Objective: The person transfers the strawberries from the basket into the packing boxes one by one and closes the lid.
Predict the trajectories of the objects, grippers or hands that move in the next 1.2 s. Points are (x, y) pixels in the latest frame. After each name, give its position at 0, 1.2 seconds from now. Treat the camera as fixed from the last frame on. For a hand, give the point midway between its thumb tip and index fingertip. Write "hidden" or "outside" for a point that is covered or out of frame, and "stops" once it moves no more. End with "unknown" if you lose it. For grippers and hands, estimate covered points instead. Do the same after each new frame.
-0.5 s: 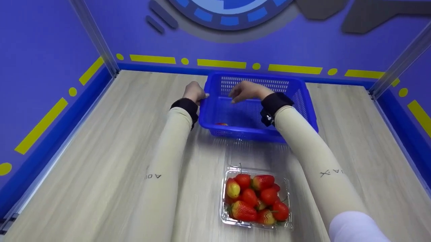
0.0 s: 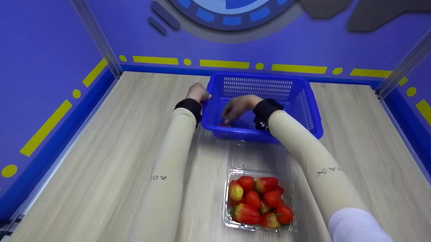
red strawberry with yellow top: (225, 125) (229, 117)

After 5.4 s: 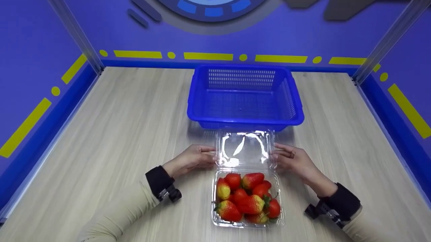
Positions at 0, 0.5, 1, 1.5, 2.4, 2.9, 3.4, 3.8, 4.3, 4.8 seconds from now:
red strawberry with yellow top: (251, 205) (250, 183) (246, 160) stops
clear plastic clamshell box of strawberries: (247, 197) (246, 176) (243, 154) stops
left hand: (219, 157) (221, 142) (218, 134) (214, 147) (220, 175) (218, 175) unknown
right hand: (276, 152) (276, 138) (276, 136) (274, 155) (273, 159) (271, 163) (272, 163) (272, 162) (277, 178) (273, 177)

